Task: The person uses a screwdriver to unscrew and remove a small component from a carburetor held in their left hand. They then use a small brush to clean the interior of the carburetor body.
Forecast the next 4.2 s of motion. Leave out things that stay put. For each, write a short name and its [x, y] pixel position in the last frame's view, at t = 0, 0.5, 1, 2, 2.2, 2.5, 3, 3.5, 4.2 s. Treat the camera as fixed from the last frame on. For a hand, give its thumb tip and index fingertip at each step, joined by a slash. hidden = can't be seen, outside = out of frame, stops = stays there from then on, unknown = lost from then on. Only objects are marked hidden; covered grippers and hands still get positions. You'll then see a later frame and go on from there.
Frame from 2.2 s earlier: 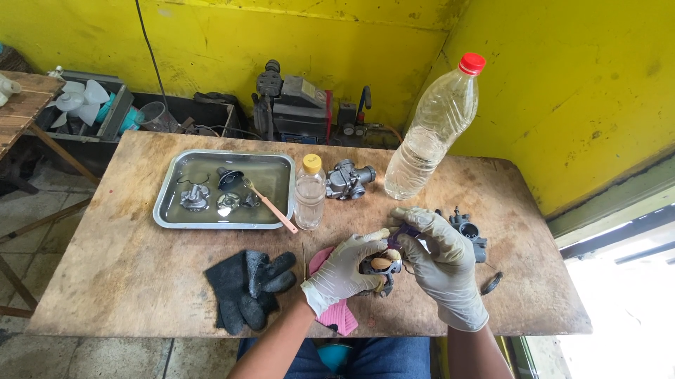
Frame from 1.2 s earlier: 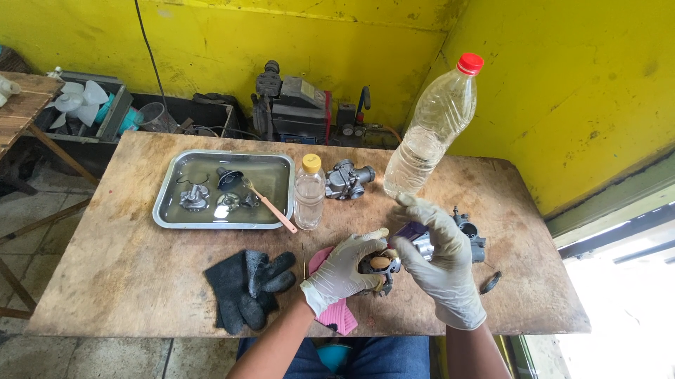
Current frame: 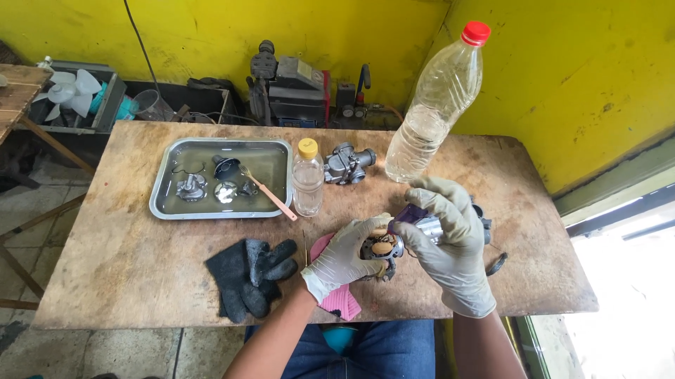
left hand: [393, 270]/[390, 221] [392, 272]/[394, 229] [391, 272]/[394, 232] [394, 271]/[394, 228] [390, 271]/[393, 230] [393, 270]/[393, 228] [392, 271]/[394, 229] [390, 269]/[393, 233] [391, 266]/[391, 235]
right hand: [407, 219]/[414, 190] [397, 215]/[399, 188] [392, 208]/[406, 185] [409, 217]/[407, 188] [390, 218]/[398, 189] [394, 219]/[397, 192] [396, 220]/[396, 193] [392, 218]/[403, 184] [386, 212]/[405, 185]

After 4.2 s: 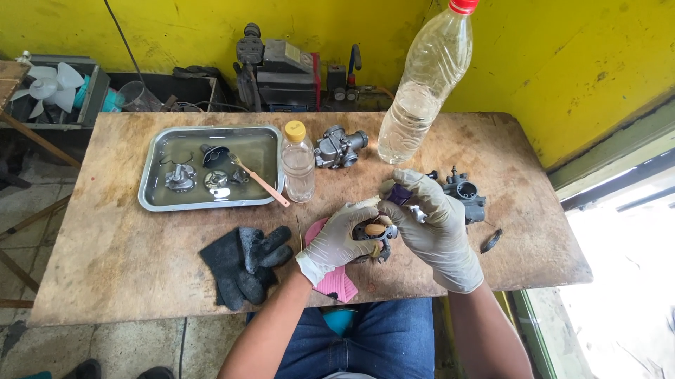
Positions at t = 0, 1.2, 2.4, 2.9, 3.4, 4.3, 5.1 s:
left hand: [385, 248]/[384, 217] [386, 248]/[384, 211] [388, 251]/[386, 210] [391, 253]/[389, 211] [390, 251]/[388, 210] [386, 250]/[384, 211] [388, 250]/[385, 200]
right hand: [377, 194]/[395, 166] [392, 195]/[394, 164] [388, 192]/[392, 160] [392, 199]/[394, 167] [384, 203]/[387, 171] [389, 195]/[395, 171] [390, 203]/[398, 173]

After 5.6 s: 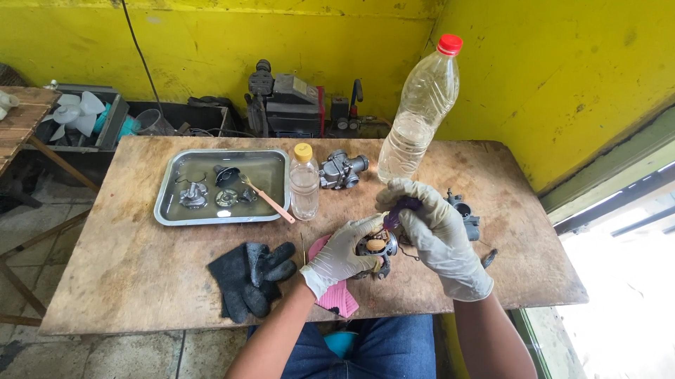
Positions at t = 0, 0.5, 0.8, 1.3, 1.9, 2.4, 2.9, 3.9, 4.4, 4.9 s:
open carburetor with tan floats: [376, 253] [374, 255] [374, 256] [373, 253] [373, 255] [373, 254] [372, 251] [383, 233] [372, 249] [370, 249]
purple-handled screwdriver: [395, 215] [447, 228] [442, 218] [440, 215] [437, 212] [434, 207] [405, 205] [337, 202] [439, 215] [441, 221]
left hand: [386, 266]/[385, 219] [379, 265]/[380, 203] [381, 262]/[377, 200] [383, 264]/[374, 199] [378, 264]/[372, 197] [382, 265]/[372, 202] [383, 266]/[375, 206] [374, 260]/[370, 225] [380, 269]/[374, 206] [378, 266]/[367, 196]
right hand: [392, 212]/[386, 188] [372, 239]/[379, 235] [372, 239]/[386, 236] [374, 244]/[386, 238] [370, 248]/[389, 235] [375, 253]/[389, 236] [380, 241]/[388, 228] [275, 219]/[278, 217] [413, 205]/[411, 200] [363, 263]/[360, 226]

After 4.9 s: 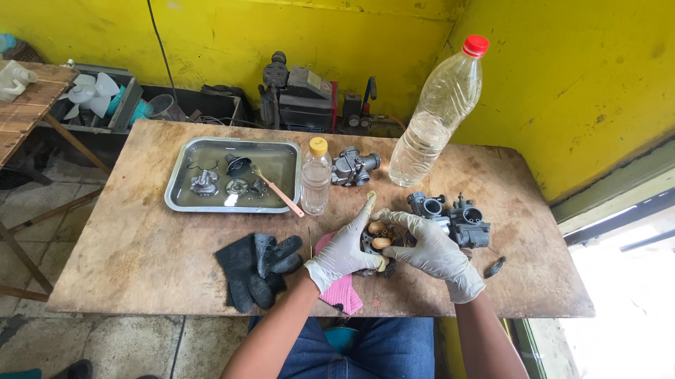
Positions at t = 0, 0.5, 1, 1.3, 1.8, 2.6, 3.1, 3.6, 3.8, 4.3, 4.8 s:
open carburetor with tan floats: [379, 246] [378, 246] [378, 246] [363, 241] [316, 216] [313, 214] [302, 214] [306, 216] [320, 219] [337, 225] [339, 224]
purple-handled screwdriver: [456, 222] [457, 225] [458, 229] [478, 239] [420, 253] [382, 207] stops
thin wire cleaning brush: [311, 245] [311, 245] [311, 245] hidden hidden hidden hidden [344, 235] [386, 236] [381, 244] [361, 224]
left hand: [386, 264]/[379, 193] [385, 266]/[380, 195] [386, 265]/[390, 220] [377, 256]/[370, 213] [325, 227]/[303, 186] [328, 224]/[299, 186] [324, 223]/[291, 186] [332, 227]/[300, 190] [342, 235]/[317, 195] [347, 240]/[340, 204] [356, 243]/[347, 204]
right hand: [372, 260]/[370, 222] [391, 252]/[387, 220] [435, 231]/[434, 226] [452, 237]/[447, 236] [405, 271]/[410, 284] [310, 269]/[313, 262] [318, 244]/[321, 239] [347, 239]/[348, 236] [381, 245]/[380, 243] [382, 254]/[377, 249] [367, 232]/[367, 221]

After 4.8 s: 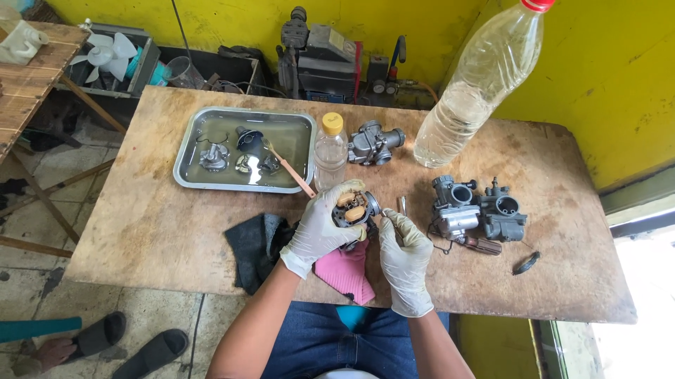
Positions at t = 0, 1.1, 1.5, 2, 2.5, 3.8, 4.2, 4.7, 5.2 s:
open carburetor with tan floats: [354, 212] [353, 211] [353, 211] [352, 211] [353, 212] [353, 219] [363, 229] [367, 243] [367, 240]
thin wire cleaning brush: [380, 212] [368, 209] [368, 209] [368, 209] [370, 208] [404, 192] [404, 165] [393, 176] [399, 176]
left hand: [373, 233]/[365, 190] [370, 227]/[362, 188] [369, 228]/[362, 188] [370, 227]/[364, 188] [369, 230]/[366, 189] [373, 236]/[365, 192] [381, 256]/[373, 197] [384, 265]/[378, 203] [382, 263]/[378, 203]
right hand: [385, 220]/[387, 209] [374, 218]/[375, 205] [375, 218]/[375, 205] [376, 219]/[375, 208] [378, 216]/[376, 208] [410, 189]/[406, 184] [385, 170]/[382, 170] [390, 182]/[396, 161] [395, 178]/[404, 156]

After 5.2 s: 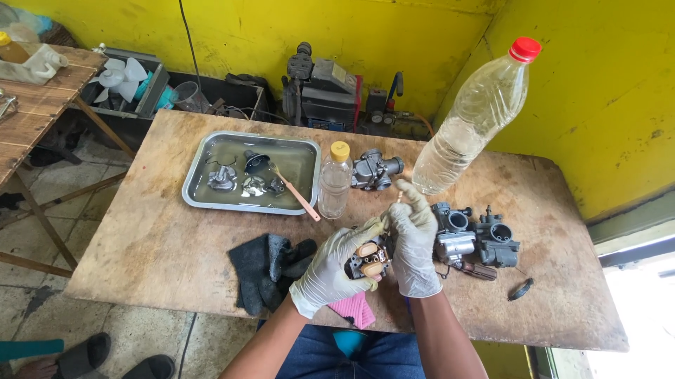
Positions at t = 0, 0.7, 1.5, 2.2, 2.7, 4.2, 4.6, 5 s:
open carburetor with tan floats: [368, 260] [359, 239] [362, 237] [362, 238] [362, 238] [364, 236] [363, 238] [348, 243]
thin wire cleaning brush: [399, 199] [380, 242] [382, 242] [379, 238] [378, 235] [379, 231] [380, 231] [373, 237]
left hand: [382, 283]/[379, 224] [369, 253]/[364, 214] [373, 247]/[371, 213] [374, 248]/[371, 214] [374, 247]/[372, 214] [370, 255]/[374, 213] [368, 252]/[366, 217] [358, 258]/[345, 225]
right hand: [394, 201]/[403, 181] [385, 252]/[386, 242] [386, 251]/[390, 239] [383, 247]/[386, 235] [383, 248]/[386, 235] [385, 244]/[386, 234] [384, 244]/[382, 239] [371, 241]/[368, 239]

